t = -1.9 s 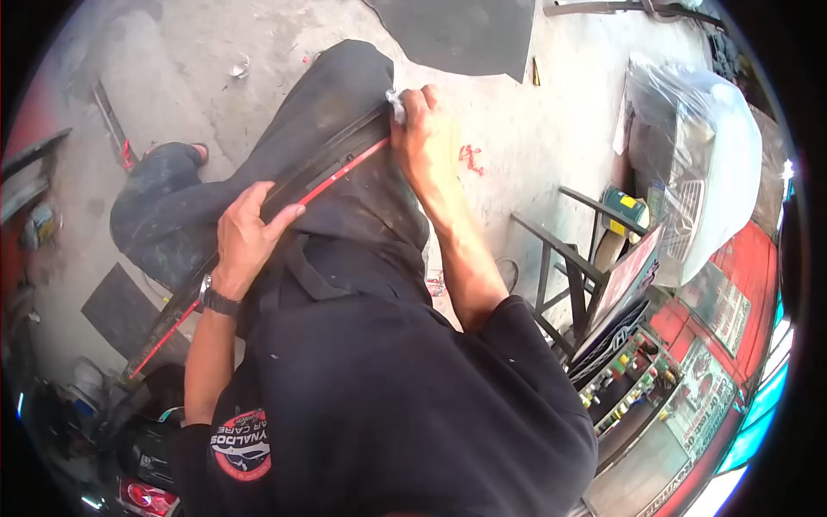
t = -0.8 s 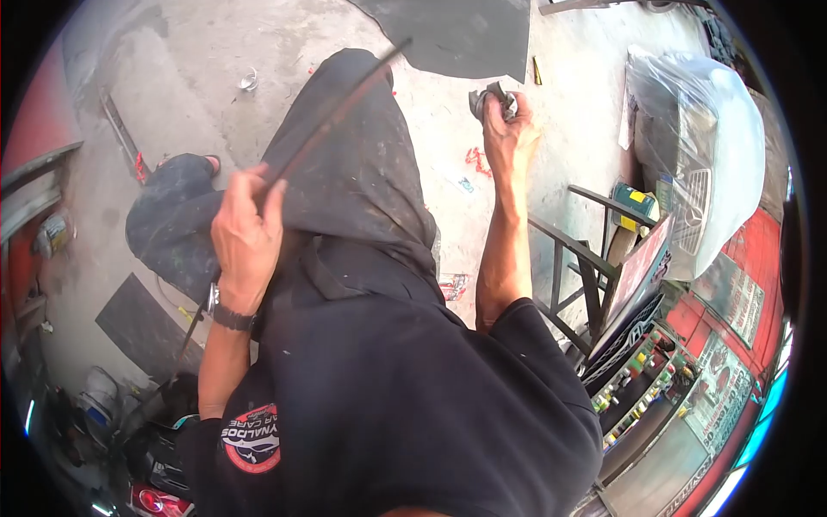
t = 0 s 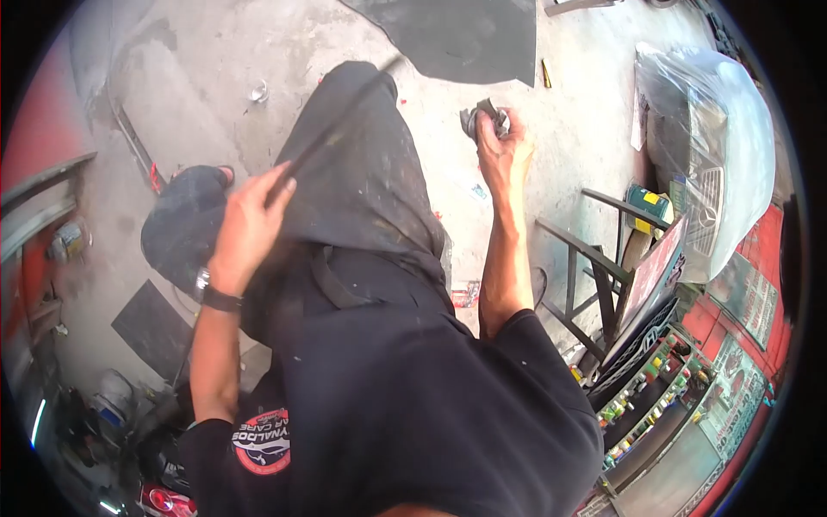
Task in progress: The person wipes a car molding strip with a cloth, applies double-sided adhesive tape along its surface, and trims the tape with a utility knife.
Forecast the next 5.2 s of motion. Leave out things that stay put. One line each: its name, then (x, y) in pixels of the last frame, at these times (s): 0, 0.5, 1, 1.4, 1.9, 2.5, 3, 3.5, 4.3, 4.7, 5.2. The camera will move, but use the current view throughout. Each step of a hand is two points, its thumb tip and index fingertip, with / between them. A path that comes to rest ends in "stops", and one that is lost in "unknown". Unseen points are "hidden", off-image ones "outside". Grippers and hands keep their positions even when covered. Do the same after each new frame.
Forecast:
long black car molding strip with red edge: (269, 200) (306, 210) (303, 209) (301, 211) (301, 213) (299, 214) (302, 219) (300, 213) (285, 252) (268, 244) (274, 232)
crumpled gray cloth: (483, 120) (448, 129) (413, 104) (368, 90) (352, 99) (335, 122) (461, 294) (451, 301) (94, 85) (245, 86) (254, 94)
left hand: (289, 183)/(283, 164) (316, 207)/(323, 223) (316, 204)/(321, 218) (320, 207)/(317, 223) (319, 207)/(317, 224) (317, 205)/(315, 219) (315, 204)/(319, 211) (306, 218)/(300, 199) (296, 265)/(277, 238) (264, 239)/(273, 236) (250, 232)/(273, 254)
right hand: (484, 109)/(488, 109) (448, 117)/(450, 115) (416, 105)/(420, 100) (383, 106)/(386, 95) (383, 107)/(386, 98) (369, 131)/(361, 115) (457, 300)/(460, 292) (446, 320)/(439, 302) (259, 26)/(269, 13) (271, 91)/(287, 87) (281, 98)/(293, 91)

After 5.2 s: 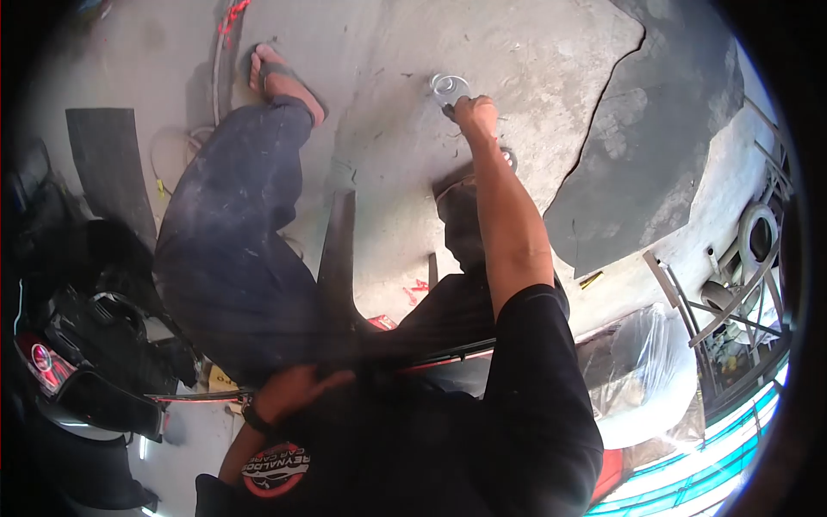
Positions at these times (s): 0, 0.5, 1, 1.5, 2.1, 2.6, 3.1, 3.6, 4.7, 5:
long black car molding strip with red edge: (362, 374) (363, 378) (365, 379) (340, 392) (266, 362) (338, 289) (299, 414) (181, 442) (228, 494) (221, 488)
crumpled gray cloth: (451, 111) (406, 179) (406, 203) (363, 295) hidden hidden hidden hidden hidden hidden
small clear plastic cup: (448, 89) (395, 156) (383, 180) stops
left hand: (348, 375)/(336, 359) (354, 381)/(340, 365) (353, 382)/(338, 370) (358, 393)/(346, 386) (191, 393)/(170, 397) (172, 308)/(177, 294) (114, 323)/(121, 326) (163, 469)/(179, 465) outside/(135, 506) (135, 509)/(144, 495)
right hand: (450, 105)/(465, 109) (409, 161)/(412, 160) (400, 196)/(410, 188) (441, 167)/(464, 123) (365, 381)/(368, 361) (362, 486)/(346, 448) (431, 463)/(451, 454) (324, 450)/(353, 431) (337, 474)/(365, 462) (318, 471)/(349, 461)

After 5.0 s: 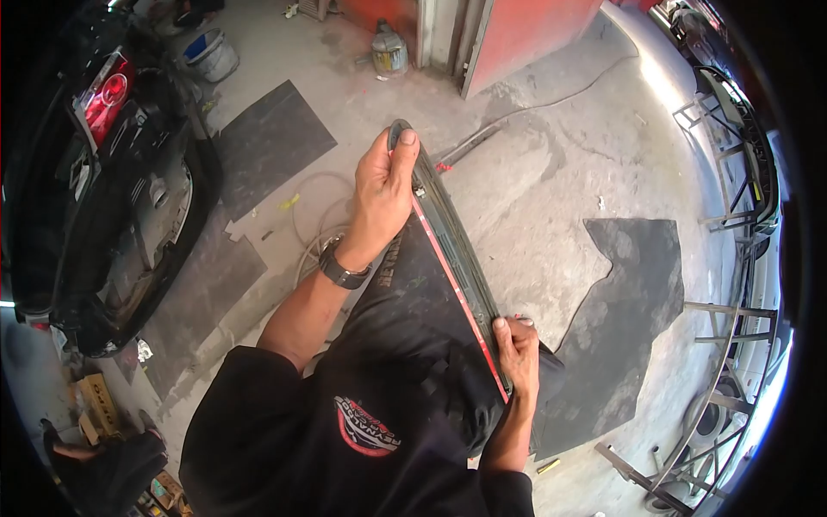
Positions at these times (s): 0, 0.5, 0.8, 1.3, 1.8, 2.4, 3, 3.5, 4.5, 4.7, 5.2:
long black car molding strip with red edge: (452, 252) (469, 285) (450, 257) (462, 346) (462, 333) (432, 309) (435, 317) (436, 340) (446, 345) stops
left hand: (412, 132)/(416, 157) (415, 161)/(438, 185) (370, 115)/(378, 145) (331, 139)/(355, 149) (352, 150)/(380, 170) (353, 164)/(383, 181) (396, 180)/(406, 198) (404, 223)/(403, 239) (413, 254)/(406, 261) stops
right hand: (498, 318)/(503, 340) (445, 183)/(461, 218) (467, 265)/(476, 288) (494, 370)/(494, 374) (491, 341)/(489, 341) (467, 465)/(468, 468) (378, 450)/(391, 458) outside (392, 485)/(400, 490) stops

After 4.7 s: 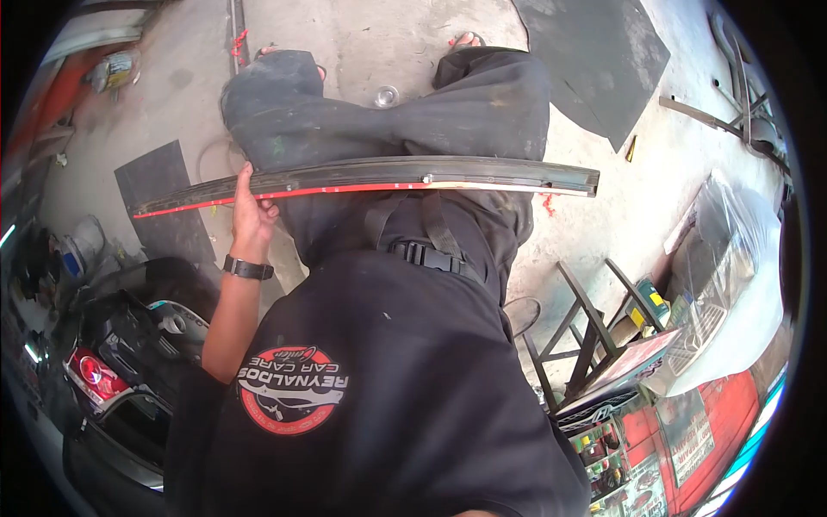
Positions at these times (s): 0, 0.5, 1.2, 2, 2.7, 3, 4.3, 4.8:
long black car molding strip with red edge: (372, 174) (369, 176) (397, 173) (416, 139) (404, 189) (309, 227) (233, 257) (240, 247)
roll of red double-sided tape: hidden hidden (503, 277) (539, 233) (563, 176) (352, 150) (251, 247) (248, 231)
left hand: (247, 163)/(255, 170) (248, 166)/(258, 176) (249, 165)/(262, 176) (247, 165)/(262, 186) (281, 205)/(281, 234) (262, 199)/(262, 166) (179, 257)/(184, 252) (156, 254)/(159, 252)
right hand: (496, 307)/(507, 303) (496, 306)/(507, 303) (500, 288)/(504, 281) (542, 245)/(540, 244) (575, 185)/(565, 164) (382, 144)/(362, 127) (276, 267)/(245, 252) (263, 245)/(237, 235)

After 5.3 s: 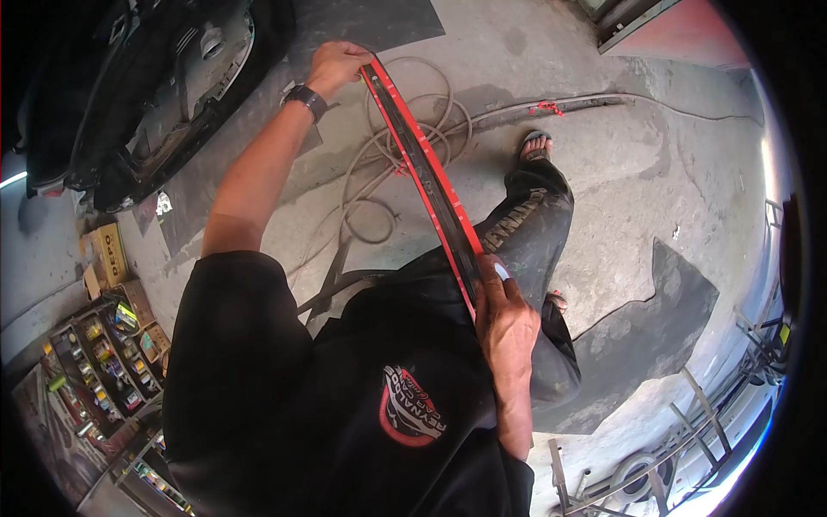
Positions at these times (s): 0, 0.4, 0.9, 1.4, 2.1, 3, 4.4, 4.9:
long black car molding strip with red edge: (459, 246) (460, 247) (461, 248) (462, 252) (462, 250) (465, 245) (474, 254) (473, 252)
right hand: (478, 286)/(487, 256) (479, 286)/(488, 254) (481, 287)/(487, 259) (478, 287)/(488, 259) (477, 289)/(485, 258) (467, 302)/(480, 271) (485, 289)/(504, 255) (485, 285)/(500, 251)

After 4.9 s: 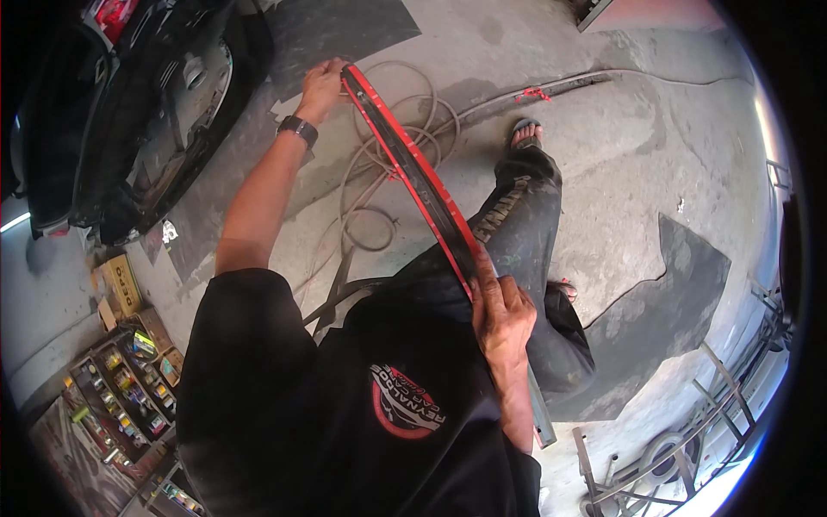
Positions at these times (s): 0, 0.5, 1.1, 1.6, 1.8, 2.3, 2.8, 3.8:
roll of red double-sided tape: (487, 266) (490, 269) (498, 272) (499, 275) (502, 277) (501, 288) (507, 302) (508, 301)
left hand: (340, 59)/(350, 65) (352, 64)/(355, 67) (353, 65)/(356, 69) (367, 80)/(364, 81) (365, 78)/(364, 81) (373, 92)/(376, 94) (374, 92)/(376, 94) (417, 152)/(418, 150)
right hand: (472, 284)/(482, 248) (473, 289)/(483, 254) (487, 284)/(489, 250) (480, 280)/(481, 254) (480, 282)/(482, 255) (481, 300)/(481, 261) (482, 288)/(485, 260) (478, 284)/(485, 262)

